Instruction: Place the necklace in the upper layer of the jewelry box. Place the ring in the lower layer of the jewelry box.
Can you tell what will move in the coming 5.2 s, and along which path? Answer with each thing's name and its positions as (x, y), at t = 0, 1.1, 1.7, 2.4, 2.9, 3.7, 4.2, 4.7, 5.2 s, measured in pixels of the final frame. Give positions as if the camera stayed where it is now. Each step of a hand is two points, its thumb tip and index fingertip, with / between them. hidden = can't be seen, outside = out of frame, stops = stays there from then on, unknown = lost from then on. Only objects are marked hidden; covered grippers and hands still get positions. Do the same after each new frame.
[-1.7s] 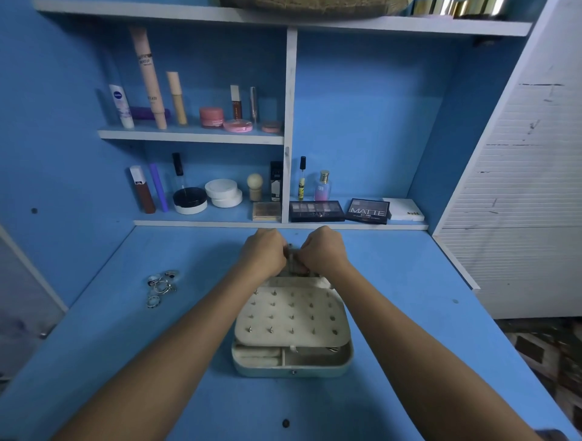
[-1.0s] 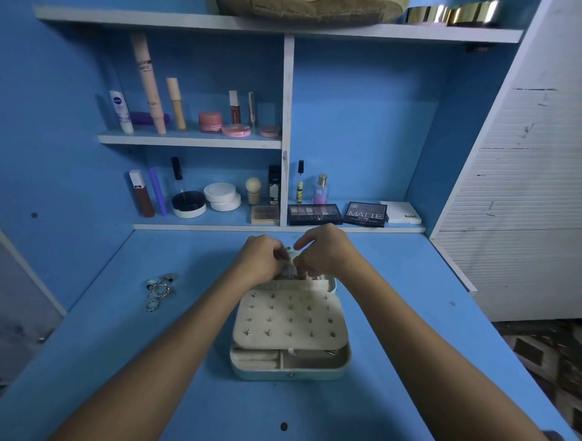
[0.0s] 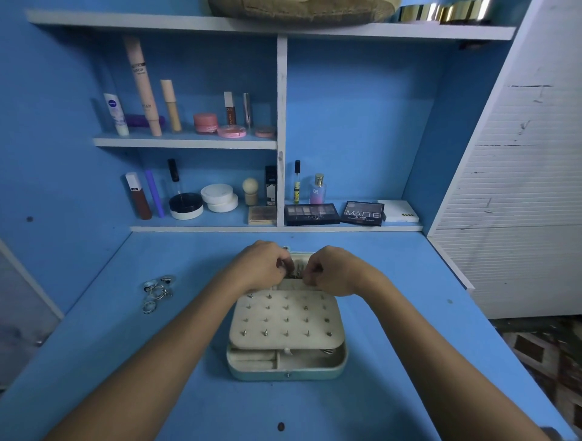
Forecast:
left hand: (280, 266)/(293, 270) (292, 273)/(286, 282) (272, 266)/(276, 268) (236, 306)/(245, 303) (242, 293)/(242, 286) (241, 275)/(245, 267) (241, 276)/(245, 269) (185, 264)/(190, 264) (145, 284)/(149, 280)
right hand: (316, 275)/(307, 285) (310, 270)/(310, 278) (308, 271)/(307, 277) (342, 311)/(333, 309) (338, 292)/(337, 292) (330, 273)/(326, 269) (329, 273)/(327, 270) (268, 251)/(265, 251) (181, 275)/(179, 276)

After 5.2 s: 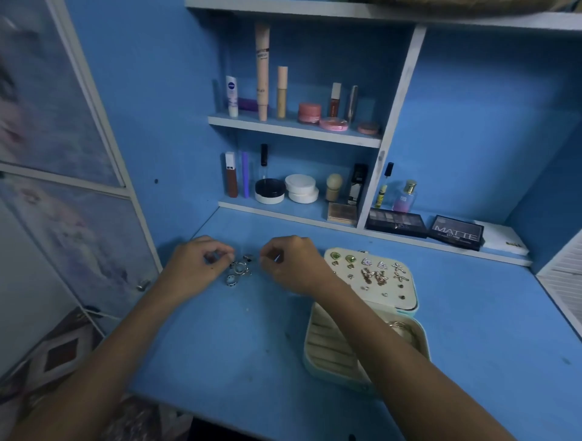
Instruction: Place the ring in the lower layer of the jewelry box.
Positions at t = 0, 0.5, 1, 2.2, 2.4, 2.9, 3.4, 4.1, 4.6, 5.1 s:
ornate silver ring: (238, 268) (236, 270) (243, 256) (326, 304) (327, 306) (327, 309) (325, 307) stops
ornate silver ring: (246, 271) (246, 273) (255, 267) (356, 284) (350, 301) (345, 307) (342, 313) hidden hidden hidden
silver ring with round black stone: (235, 262) (235, 262) (235, 262) (235, 262) (235, 262) (235, 262) (235, 262) (232, 262) (231, 262) (245, 255)
chunky silver ring with dark stone: (247, 259) (247, 259) (247, 259) (247, 259) (247, 259) (247, 259) (247, 259) (247, 259) (247, 259) (269, 249)
left hand: (231, 258)/(237, 256) (234, 267)/(239, 265) (239, 252)/(242, 254) (322, 305)/(330, 301) (330, 306)/(332, 303) (330, 308)/(327, 310) (327, 308)/(331, 304) (233, 263)/(237, 258) (229, 265)/(235, 262) (248, 256)/(249, 258)
right hand: (265, 258)/(262, 258) (250, 273)/(246, 270) (265, 267)/(259, 268) (353, 293)/(356, 280) (348, 298)/(350, 295) (347, 300)/(342, 300) (342, 304)/(347, 300) (279, 255)/(277, 252) (248, 257)/(248, 259) (272, 249)/(273, 254)

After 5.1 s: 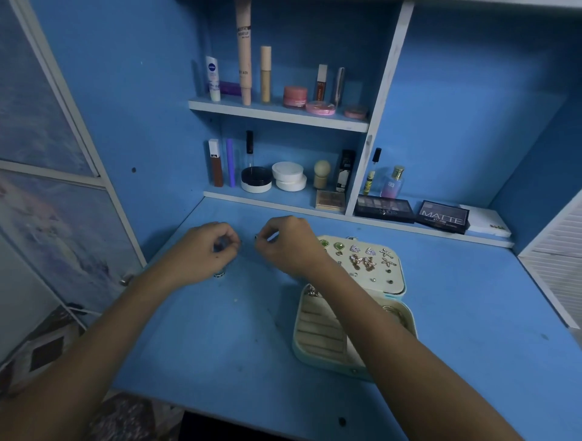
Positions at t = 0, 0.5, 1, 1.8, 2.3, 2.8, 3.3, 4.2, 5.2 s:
silver ring with round black stone: (233, 246) (307, 288) (313, 311) (318, 312) (316, 313) stops
chunky silver ring with dark stone: (257, 238) (325, 249) (348, 285) (335, 310) (330, 313) stops
thin silver ring: (220, 265) (220, 265) (220, 265) (220, 265) (220, 265) (220, 265) (220, 265) (217, 264) (309, 328)
silver band ring: (219, 274) (219, 274) (219, 274) (219, 274) (219, 274) (219, 274) (219, 274) (227, 269) (333, 299)
left hand: (235, 246)/(237, 248) (307, 293)/(300, 292) (320, 316)/(314, 314) (317, 311)/(312, 316) (312, 313)/(315, 316) (319, 313)/(317, 310) (229, 256)/(232, 254) (212, 268)/(218, 268) (306, 330)/(306, 331)
right hand: (261, 238)/(261, 243) (315, 257)/(324, 257) (344, 292)/(346, 286) (333, 317)/(332, 305) (327, 316)/(325, 310) (331, 308)/(327, 313) (279, 269)/(277, 274) (237, 267)/(229, 268) (333, 306)/(333, 304)

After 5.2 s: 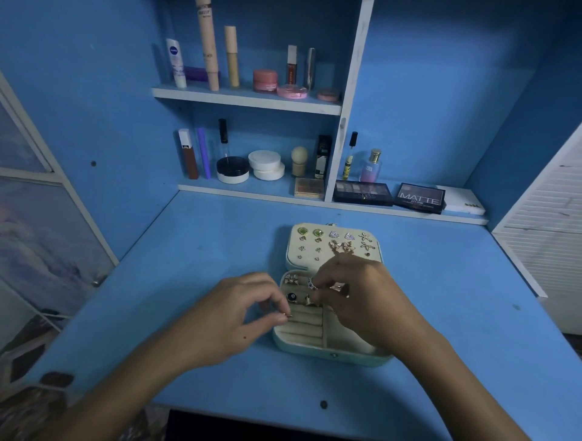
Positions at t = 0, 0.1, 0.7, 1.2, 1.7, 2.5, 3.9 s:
thin silver ring: (288, 316) (290, 318) (289, 321) (289, 321) (288, 324) (288, 325) (307, 316)
silver band ring: (312, 285) (313, 286) (310, 322) (306, 322) (303, 328) (306, 329) (331, 320)
left hand: (284, 318)/(284, 319) (289, 322)/(285, 323) (289, 322)/(287, 325) (287, 321)/(288, 325) (288, 321)/(289, 325) (288, 319)/(288, 323) (293, 233)/(294, 238)
right hand: (311, 292)/(311, 290) (314, 295)/(315, 290) (310, 329)/(307, 327) (310, 322)/(308, 323) (312, 326)/(304, 331) (311, 325)/(298, 324) (392, 242)/(385, 252)

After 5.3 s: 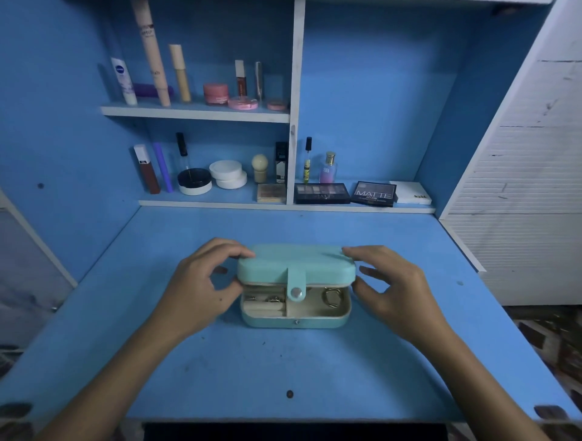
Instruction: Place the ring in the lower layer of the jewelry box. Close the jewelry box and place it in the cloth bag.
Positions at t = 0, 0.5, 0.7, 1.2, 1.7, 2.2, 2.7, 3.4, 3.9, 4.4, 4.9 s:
mint green jewelry box: (296, 286) (295, 288) (295, 287) (296, 286) (298, 275) (299, 278) (296, 298) (294, 304) stops
left hand: (240, 282)/(254, 259) (234, 303)/(255, 283) (249, 320)/(257, 285) (276, 322)/(279, 272) (279, 304)/(286, 263) (279, 303)/(295, 293) (276, 328)/(297, 317) (284, 260)/(285, 259) (261, 94)/(272, 82) outside outside
right hand: (352, 279)/(345, 251) (358, 298)/(342, 284) (354, 312)/(336, 284) (325, 328)/(321, 281) (326, 310)/(322, 259) (329, 313)/(324, 263) (328, 333)/(325, 288) (339, 266)/(331, 256) (365, 97)/(367, 71) outside outside

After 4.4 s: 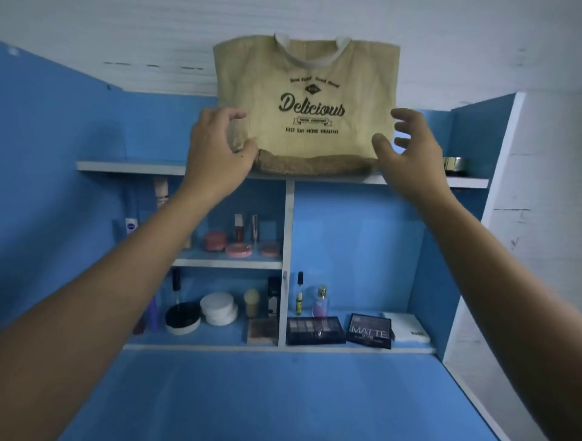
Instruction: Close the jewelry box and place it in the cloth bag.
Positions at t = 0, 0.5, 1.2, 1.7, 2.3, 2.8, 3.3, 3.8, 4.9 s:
mint green jewelry box: outside outside outside outside outside outside outside outside (300, 394)
beige cloth tote bag: (307, 107) (309, 104) (322, 86) (308, 229) (292, 337) (291, 354) (290, 368) stops
left hand: (253, 139)/(244, 114) (257, 133)/(238, 105) (238, 135)/(193, 65) (233, 276)/(200, 215) (233, 381)/(208, 328) (222, 402)/(201, 357) outside outside (244, 290)/(247, 280)
right hand: (379, 134)/(392, 110) (370, 148)/(391, 117) (399, 163)/(455, 102) (376, 297)/(426, 244) (346, 384)/(373, 339) (352, 401)/(386, 353) outside outside (315, 433)/(321, 357)

